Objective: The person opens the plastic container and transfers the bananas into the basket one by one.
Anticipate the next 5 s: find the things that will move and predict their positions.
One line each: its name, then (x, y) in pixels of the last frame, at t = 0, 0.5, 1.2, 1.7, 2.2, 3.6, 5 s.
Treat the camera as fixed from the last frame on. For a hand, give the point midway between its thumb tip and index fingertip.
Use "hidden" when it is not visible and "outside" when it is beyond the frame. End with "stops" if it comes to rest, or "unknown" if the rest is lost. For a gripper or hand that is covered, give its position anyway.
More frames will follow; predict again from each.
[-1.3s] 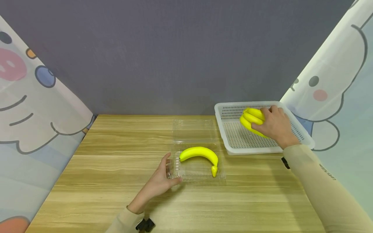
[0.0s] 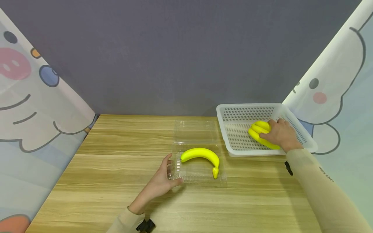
bunch of three yellow bananas: (265, 134) (267, 135) (270, 134) (270, 134) (271, 134) (275, 135) (275, 135)
right hand: (268, 129) (273, 131) (275, 129) (271, 125) (265, 126) (244, 135) (219, 141)

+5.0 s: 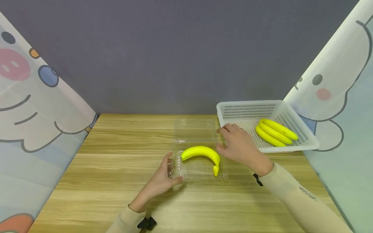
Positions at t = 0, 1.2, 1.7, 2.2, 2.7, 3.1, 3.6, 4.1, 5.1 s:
single yellow banana: (203, 151) (203, 151) (203, 151) (203, 151) (199, 157) stops
right hand: (219, 139) (203, 151) (200, 154) (198, 155) (193, 162) (190, 165) stops

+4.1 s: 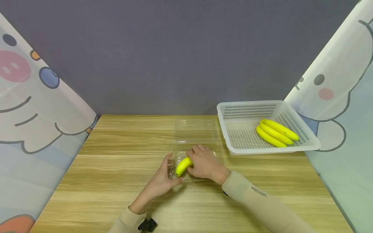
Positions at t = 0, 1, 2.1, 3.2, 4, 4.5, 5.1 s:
single yellow banana: (196, 159) (197, 159) (198, 156) (198, 149) (198, 143) (202, 136) (210, 129)
right hand: (187, 166) (189, 164) (190, 161) (191, 154) (193, 147) (197, 140) (206, 131)

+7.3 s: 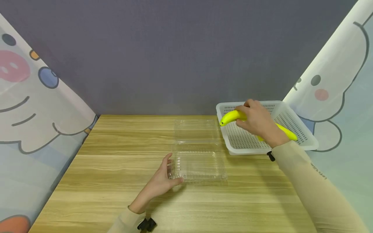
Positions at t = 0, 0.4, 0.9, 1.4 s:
single yellow banana: (242, 115) (246, 116) (250, 120) (252, 124)
right hand: (240, 115) (245, 117) (248, 120) (250, 124)

